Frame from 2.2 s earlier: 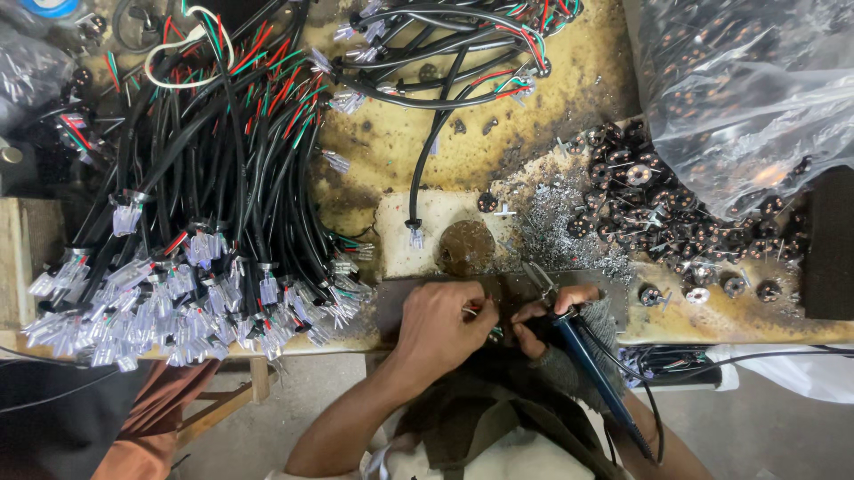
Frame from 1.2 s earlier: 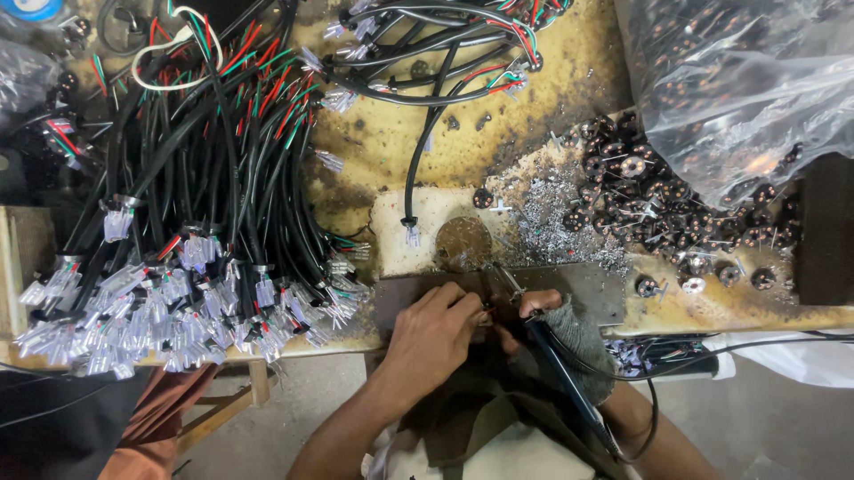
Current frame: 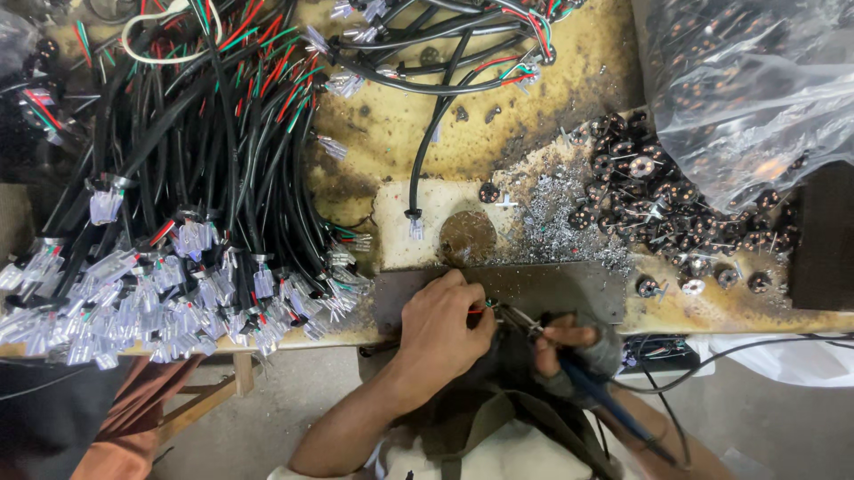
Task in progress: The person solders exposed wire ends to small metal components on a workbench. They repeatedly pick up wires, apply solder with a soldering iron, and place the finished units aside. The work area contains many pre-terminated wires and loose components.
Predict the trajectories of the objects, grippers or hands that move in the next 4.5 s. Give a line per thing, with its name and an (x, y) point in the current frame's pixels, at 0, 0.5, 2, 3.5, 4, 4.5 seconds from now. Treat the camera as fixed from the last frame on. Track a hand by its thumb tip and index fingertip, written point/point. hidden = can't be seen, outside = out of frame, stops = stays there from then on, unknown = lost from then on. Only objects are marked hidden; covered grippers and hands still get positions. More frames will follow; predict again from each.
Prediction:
blue-handled soldering iron: (587, 383) (568, 396) (608, 280) (578, 333) (554, 333) (563, 328)
left hand: (490, 313)/(476, 311) (493, 315)/(475, 314) (489, 311)/(474, 310) (493, 310)/(478, 311) (489, 311)/(460, 289) (283, 198)/(281, 196)
right hand: (544, 334)/(548, 329) (540, 343)/(544, 338) (582, 234)/(607, 219) (514, 302)/(545, 282) (502, 298)/(527, 286) (510, 301)/(547, 277)

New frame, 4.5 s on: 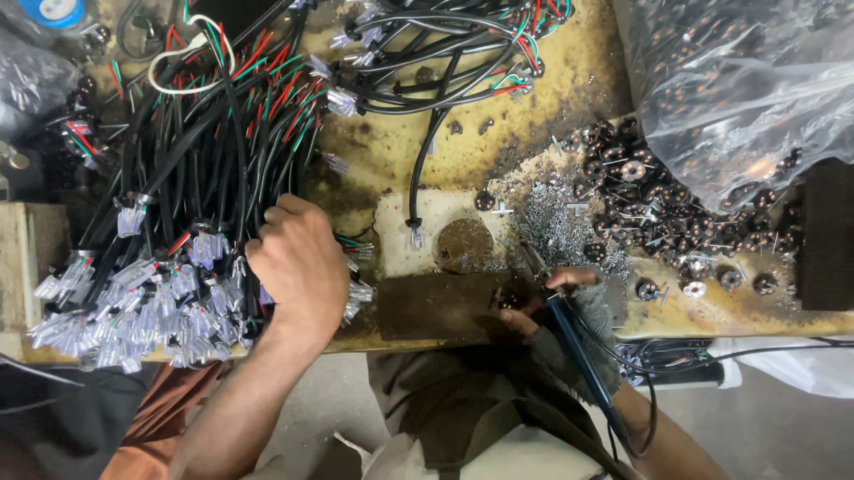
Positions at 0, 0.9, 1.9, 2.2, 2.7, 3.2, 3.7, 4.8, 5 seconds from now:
blue-handled soldering iron: (571, 336) (607, 344) (595, 348) (598, 345) (589, 347) (560, 356) (593, 367) (614, 396) (610, 400)
black cable with clear connector: (296, 187) (497, 349) (496, 316) (496, 319) (479, 325) (465, 303) (481, 328) (491, 324) (491, 324)
left hand: (293, 213)/(292, 211) (487, 365)/(478, 384) (496, 324)/(494, 296) (504, 325)/(496, 300) (485, 316)/(479, 306) (482, 294)/(475, 292) (502, 325)/(496, 319) (508, 319)/(495, 322) (508, 320)/(495, 323)
right hand: (518, 309)/(554, 285) (543, 311)/(576, 299) (525, 314)/(543, 312) (527, 316)/(554, 306) (523, 319)/(533, 311) (539, 309)/(534, 315) (551, 330)/(578, 314) (576, 356)/(588, 347) (566, 354)/(579, 345)

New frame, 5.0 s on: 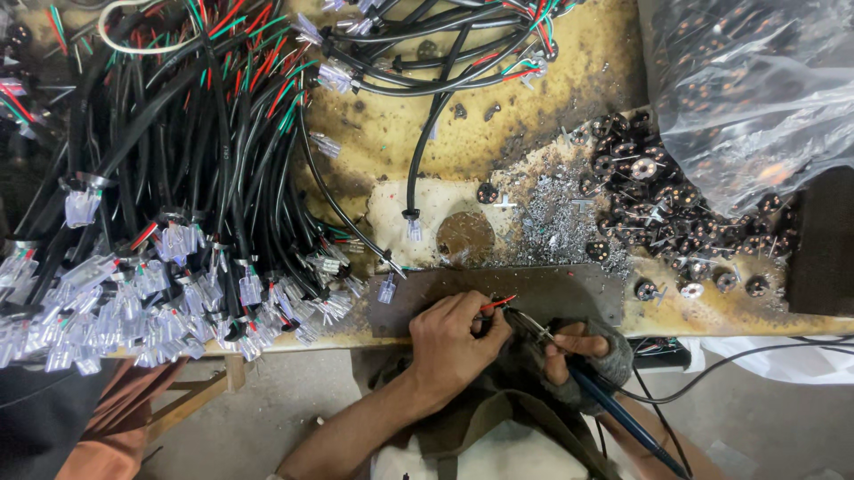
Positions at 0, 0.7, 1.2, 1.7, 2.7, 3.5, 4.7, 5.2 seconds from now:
blue-handled soldering iron: (594, 391) (599, 350) (574, 351) (575, 347) (541, 358) (587, 393) (576, 402) (594, 396)
black cable with clear connector: (480, 316) (482, 314) (490, 312) (492, 307) (468, 339) (473, 319) stops
left hand: (498, 312)/(485, 316) (499, 312)/(484, 316) (495, 308)/(489, 298) (484, 304)/(477, 302) (497, 331)/(495, 327) (493, 315)/(477, 317) stops
right hand: (551, 346)/(566, 337) (534, 322)/(545, 305) (519, 312)/(528, 305) (511, 312)/(538, 301) (527, 317)/(523, 316) (530, 341)/(543, 331) (537, 361)/(550, 352) (542, 360)/(551, 356)

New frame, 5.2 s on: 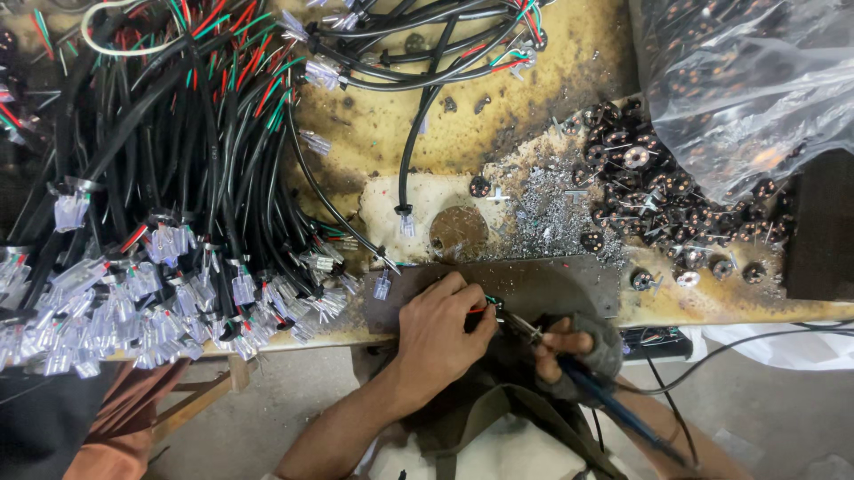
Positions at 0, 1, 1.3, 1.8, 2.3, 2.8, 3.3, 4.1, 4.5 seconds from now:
blue-handled soldering iron: (594, 387) (597, 262) (576, 345) (559, 355) (566, 337) (566, 327) (551, 319) (605, 325) (588, 333)
black cable with clear connector: (475, 313) (473, 312) (476, 311) (475, 313) (476, 311) (422, 341) hidden hidden hidden
black cable with clear connector: (320, 193) (320, 193) (320, 193) (320, 193) (320, 193) (320, 193) (313, 164) (482, 334) (502, 336)
small round metal component: hidden hidden hidden (556, 275) (536, 278) (517, 282) (501, 290) stops
left hand: (492, 310)/(476, 312) (490, 306)/(476, 307) (492, 305)/(477, 305) (493, 307)/(479, 308) (489, 307)/(475, 306) (442, 338)/(431, 318) (340, 231)/(309, 172) (458, 356)/(450, 361) (487, 357)/(473, 375)
right hand: (541, 352)/(551, 348) (586, 209)/(596, 190) (540, 292)/(544, 277) (541, 316)/(540, 287) (509, 305)/(545, 282) (507, 298)/(544, 273) (498, 293)/(526, 276) (541, 288)/(578, 268) (525, 301)/(556, 283)

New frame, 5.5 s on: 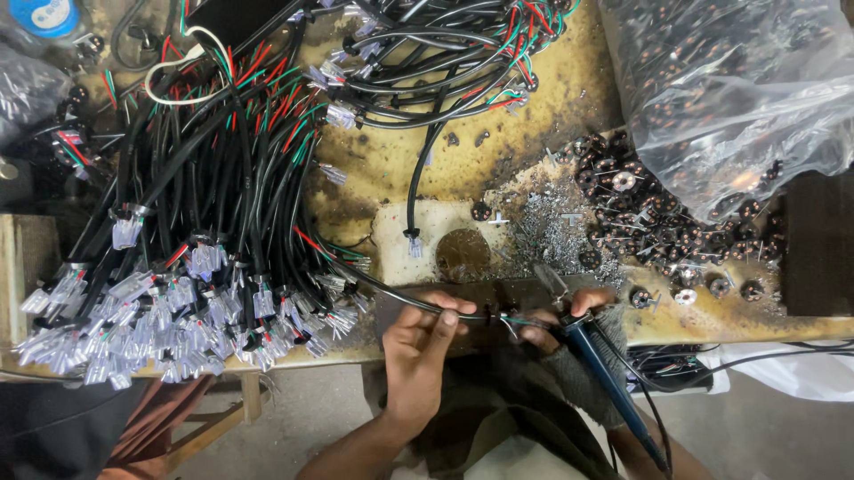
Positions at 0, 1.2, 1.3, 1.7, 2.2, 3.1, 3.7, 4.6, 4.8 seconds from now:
blue-handled soldering iron: (594, 360) (582, 368) (595, 372) (589, 374) (594, 360) (592, 352) (588, 361) (574, 375) (602, 391)
black cable with clear connector: (407, 299) (422, 301) (413, 301) (418, 304) (504, 353) (508, 352) (481, 338) (470, 325) (473, 331)
left hand: (449, 313)/(457, 304) (469, 322)/(465, 312) (461, 320)/(456, 309) (468, 322)/(463, 309) (504, 364)/(479, 369) (504, 362)/(502, 345) (500, 340)/(494, 329) (489, 322)/(480, 316) (496, 325)/(488, 318)
right hand: (527, 328)/(562, 311) (515, 345)/(543, 320) (519, 341)/(552, 318) (518, 339)/(534, 329) (531, 321)/(573, 297) (526, 345)/(550, 303) (519, 332)/(537, 323) (526, 342)/(556, 315) (553, 346)/(570, 335)

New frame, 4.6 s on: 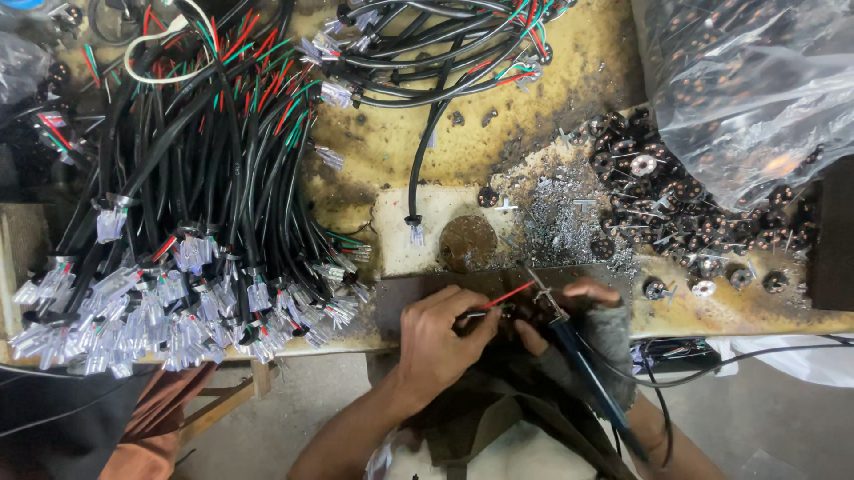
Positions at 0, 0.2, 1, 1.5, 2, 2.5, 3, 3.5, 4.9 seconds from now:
blue-handled soldering iron: (580, 363) (609, 379) (580, 396) (613, 395) (594, 399) (614, 395) (585, 402) (593, 401) (610, 380)
black cable with clear connector: (475, 312) (478, 318) (485, 318) (490, 318) stops
left hand: (494, 309)/(485, 303) (502, 312)/(494, 304) (509, 317)/(496, 309) (509, 314)/(497, 310) (508, 314)/(498, 312) (510, 315)/(498, 311) (510, 316)/(497, 313) stops
right hand: (532, 328)/(564, 301) (560, 332)/(578, 322) (548, 348)/(550, 354) (568, 332)/(564, 335) (565, 343)/(567, 361) (554, 347)/(553, 356) (553, 352)/(552, 359) (557, 357)/(559, 358) (536, 357)/(551, 339)

